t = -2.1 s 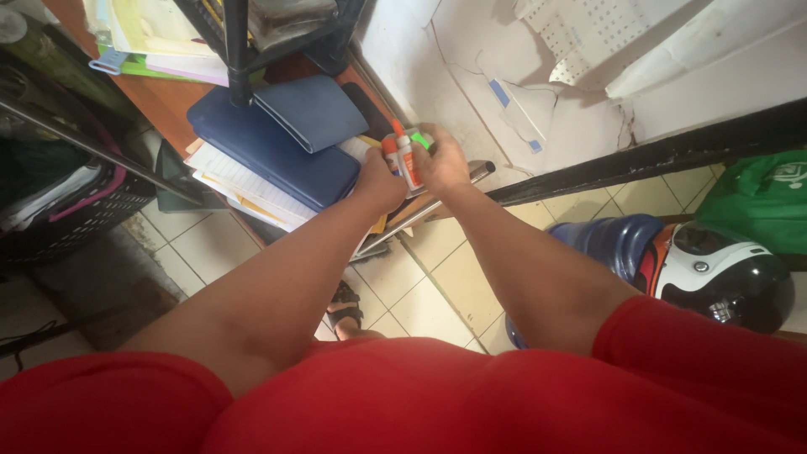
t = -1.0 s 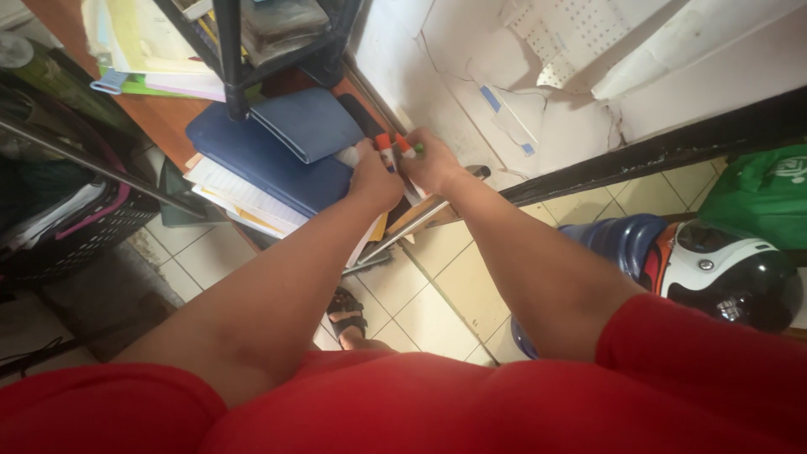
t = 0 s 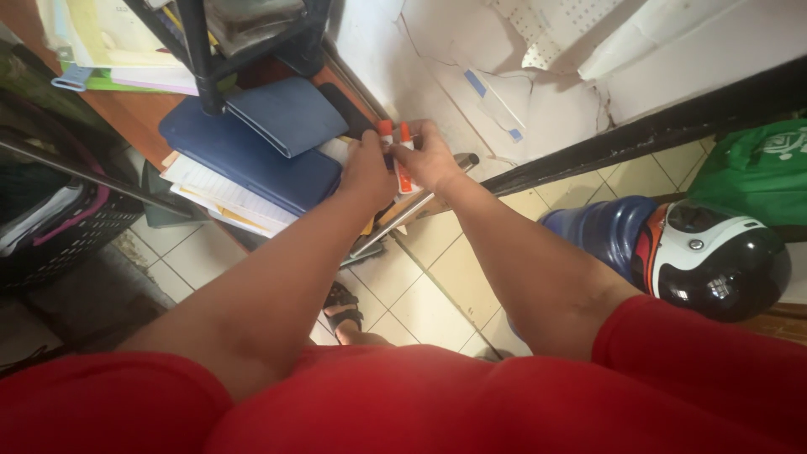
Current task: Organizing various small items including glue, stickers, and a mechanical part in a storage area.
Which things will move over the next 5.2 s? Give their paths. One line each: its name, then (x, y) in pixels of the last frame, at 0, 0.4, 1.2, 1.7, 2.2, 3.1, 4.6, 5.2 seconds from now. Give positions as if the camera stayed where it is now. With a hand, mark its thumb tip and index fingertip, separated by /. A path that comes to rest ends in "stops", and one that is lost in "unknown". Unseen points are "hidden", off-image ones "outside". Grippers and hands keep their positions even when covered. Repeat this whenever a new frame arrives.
white glue bottle with orange cap: (405, 164) (409, 162) (393, 209) stops
glue stick with red cap: (387, 139) (392, 151) (373, 191) stops
left hand: (397, 167)/(380, 143) (399, 187)/(381, 154) (365, 128)/(351, 146) outside outside outside outside outside
right hand: (389, 147)/(404, 131) (393, 155)/(419, 128) (380, 45)/(384, 37) outside outside outside outside outside

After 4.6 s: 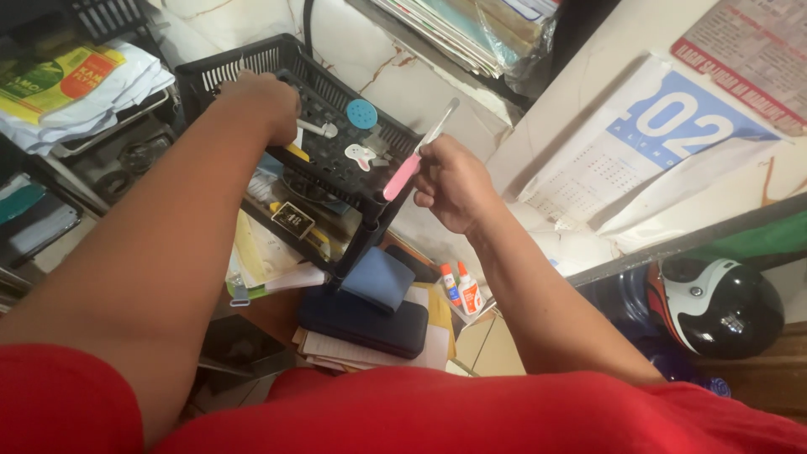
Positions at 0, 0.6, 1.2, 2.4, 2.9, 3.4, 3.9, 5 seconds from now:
pink-handled nail file: (417, 155) (424, 150) (443, 143) (365, 257) (373, 265) (344, 265) (208, 240) hidden
slim beige and metal tool: (313, 127) (321, 73) (399, 138) (350, 211) (362, 215) (361, 186) (198, 196) (151, 195)
yellow utility knife: (295, 150) (295, 150) (295, 150) (295, 150) (295, 150) (295, 150) (295, 150) (160, 219)
small ID photo: hidden (312, 126) (312, 126) (312, 126) (312, 126) (312, 126) hidden (245, 144)
small dark and cream oval piece: hidden hidden hidden (439, 221) (425, 230) hidden hidden hidden
left hand: (282, 127)/(295, 113) (326, 72)/(325, 70) (415, 90)/(416, 103) (369, 212)/(366, 223) (381, 220)/(376, 231) (383, 203)/(373, 215) (193, 166)/(223, 194) (189, 171)/(200, 189)
right hand: (425, 148)/(424, 153) (433, 144)/(427, 141) (448, 136)/(436, 133) (437, 232)/(437, 223) (422, 240)/(426, 232) (409, 175)/(412, 180) (252, 146)/(253, 128) (262, 150)/(264, 125)

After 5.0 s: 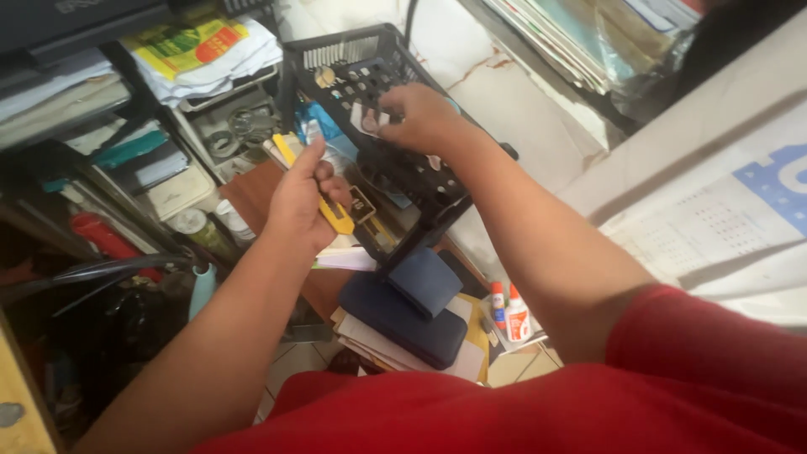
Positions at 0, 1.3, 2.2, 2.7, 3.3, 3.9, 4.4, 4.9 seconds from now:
slim beige and metal tool: (276, 153) (258, 145) (254, 151) (266, 160) (275, 154) (266, 158) (268, 158) (277, 159)
yellow utility knife: (313, 184) (296, 180) (296, 187) (303, 191) (309, 188) (301, 188) (302, 188) (311, 188)
small ID photo: (368, 120) (327, 152) (326, 158) (332, 162) (344, 175) (334, 170) (334, 170) (343, 172)
white bunny sticker: (434, 161) (434, 161) (417, 143) (390, 151) (341, 166) (324, 156) (320, 156) (328, 158)
round blue sticker: (464, 54) (464, 54) (464, 54) (408, 117) (318, 150) (306, 149) (305, 149) (313, 152)
small gold chip: hidden (395, 123) (395, 123) hidden hidden (425, 113) (415, 95) hidden
left hand: (314, 137)/(317, 156) (326, 152)/(308, 150) (325, 159)/(308, 154) (332, 162)/(317, 158) (337, 158)/(331, 157) (328, 154)/(328, 158) (328, 152)/(327, 157) (335, 156)/(335, 164)
right hand: (378, 128)/(384, 103) (421, 142)/(433, 138) (412, 133)/(418, 133) (424, 110)/(426, 109) (341, 135)/(345, 134) (426, 116)/(426, 114) (412, 98)/(402, 100) (375, 78)/(367, 85)

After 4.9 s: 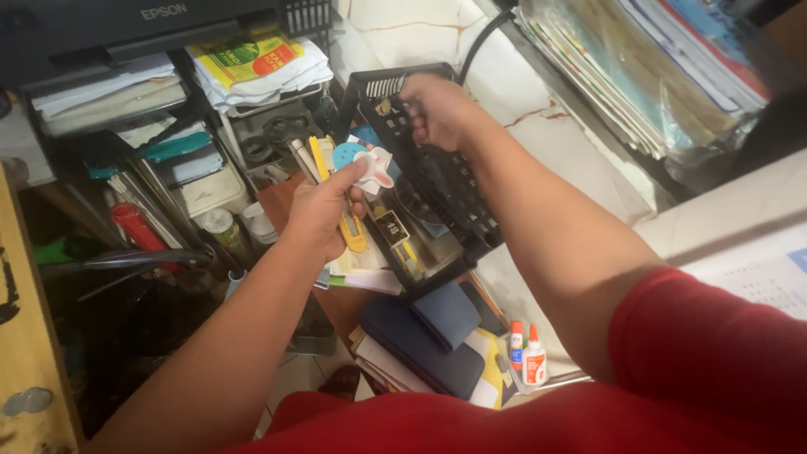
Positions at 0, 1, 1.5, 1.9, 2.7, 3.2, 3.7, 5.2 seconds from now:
slim beige and metal tool: (305, 160) (305, 162) (298, 162) (297, 158) (315, 146) (350, 149) (354, 132) (322, 223)
yellow utility knife: (338, 193) (336, 194) (329, 195) (330, 192) (340, 192) (367, 195) (372, 178) (337, 264)
small ID photo: (371, 180) (371, 178) (364, 179) (363, 171) (387, 154) (415, 170) (419, 166) (374, 233)
white bunny sticker: (376, 168) (374, 168) (367, 168) (367, 162) (381, 167) (413, 177) (420, 160) (373, 242)
round blue sticker: (348, 158) (347, 159) (340, 159) (340, 153) (357, 151) (390, 162) (395, 143) (371, 237)
small gold chip: hidden hidden hidden hidden (448, 168) (463, 155) hidden hidden
small black metal clip: hidden hidden (420, 114) (437, 136) (432, 145) (451, 136) (446, 116) (530, 285)
left hand: (363, 163)/(361, 171) (362, 164)/(358, 168) (355, 163)/(354, 167) (352, 160)/(353, 160) (366, 160)/(369, 161) (397, 170)/(403, 167) (405, 154)/(403, 157) (362, 235)/(367, 227)
right hand: (406, 91)/(398, 98) (383, 109)/(401, 109) (423, 118)/(424, 129) (436, 138)/(429, 144) (435, 149)/(430, 157) (455, 138)/(438, 152) (459, 102)/(425, 118) (509, 265)/(507, 266)

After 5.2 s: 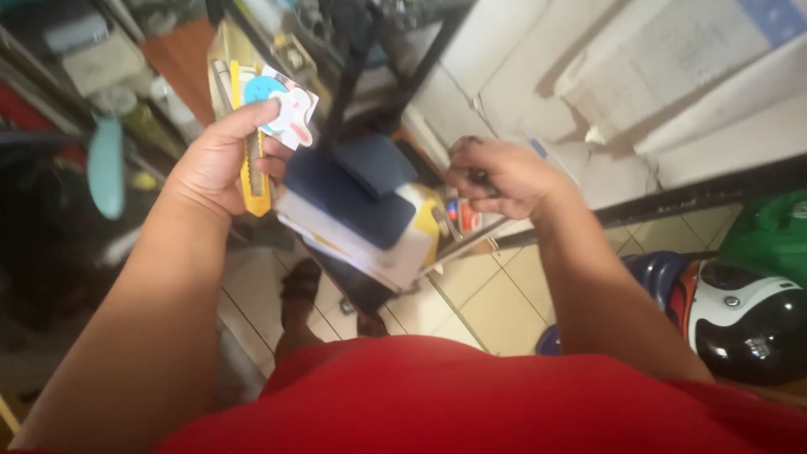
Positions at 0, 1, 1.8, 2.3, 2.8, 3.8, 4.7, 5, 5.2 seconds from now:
slim beige and metal tool: (223, 88) (290, 179) (299, 180) (327, 180) (332, 182) (356, 178) (390, 156) (379, 149) (380, 151)
yellow utility knife: (248, 141) (318, 209) (327, 211) (351, 212) (354, 214) (376, 212) (413, 184) (404, 179) (402, 176)
small ID photo: (293, 107) (330, 190) (336, 196) (358, 203) (363, 208) hidden hidden hidden hidden
white bunny sticker: (293, 119) (330, 195) (337, 201) (359, 209) (364, 213) (384, 208) (433, 204) stops
round blue sticker: (264, 93) (310, 181) (317, 188) (340, 193) (346, 195) (364, 193) (428, 187) stops
small black metal clip: (477, 178) (425, 181) (418, 209) (410, 205) (403, 192) hidden hidden hidden hidden
left hand: (273, 105)/(286, 102) (321, 185)/(318, 192) (329, 193)/(325, 199) (350, 198)/(347, 205) (355, 201)/(353, 209) (373, 199)/(366, 211) (396, 189)/(393, 185) (390, 182)/(390, 182) (382, 183)/(362, 175)
right hand: (455, 155)/(453, 158) (408, 185)/(414, 185) (404, 221)/(415, 213) (401, 216)/(408, 212) (397, 200)/(396, 194) (392, 204)/(382, 197) (437, 202)/(421, 196) (442, 202)/(429, 202) (438, 200)/(429, 203)

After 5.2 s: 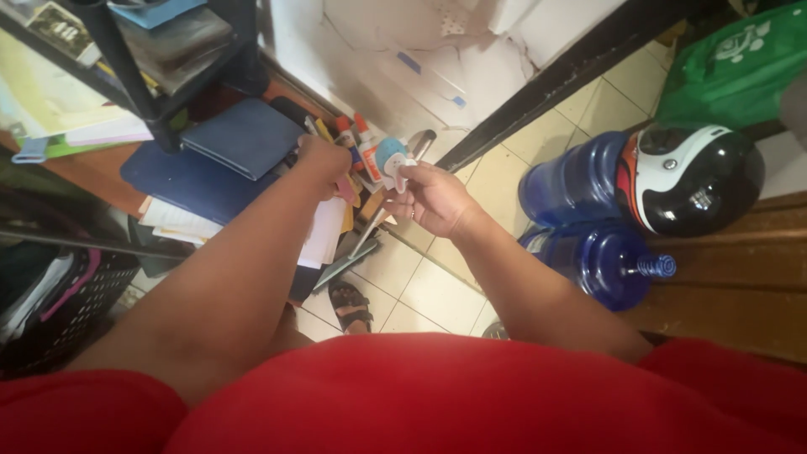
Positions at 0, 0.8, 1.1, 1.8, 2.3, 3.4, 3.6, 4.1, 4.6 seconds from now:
slim beige and metal tool: (311, 127) (336, 124) (345, 129) (340, 222) stops
yellow utility knife: (335, 154) (359, 144) (364, 140) (342, 216) stops
small ID photo: hidden hidden hidden hidden hidden (331, 77) (336, 78) (386, 91) hidden
white bunny sticker: (397, 169) (392, 170) (388, 172) (393, 174) (361, 92) (349, 84) (354, 84) (400, 100) (442, 167)
round blue sticker: (391, 153) (387, 154) (384, 155) (390, 157) (355, 66) (347, 52) (353, 51) (401, 66) (442, 146)
shiny silver metal part: hidden hidden hidden hidden outside outside outside (323, 181) (347, 159)
left hand: (343, 157)/(322, 151) (367, 163)/(335, 142) (362, 156)/(354, 130) (346, 167)/(346, 150) outside outside outside (312, 168)/(299, 188) (349, 148)/(346, 148)
right hand: (402, 166)/(393, 171) (392, 174)/(385, 165) (392, 172)/(389, 176) (399, 177)/(389, 171) (371, 91)/(366, 105) (357, 79)/(353, 78) (363, 82)/(353, 77) (410, 95)/(395, 88) (450, 164)/(434, 160)

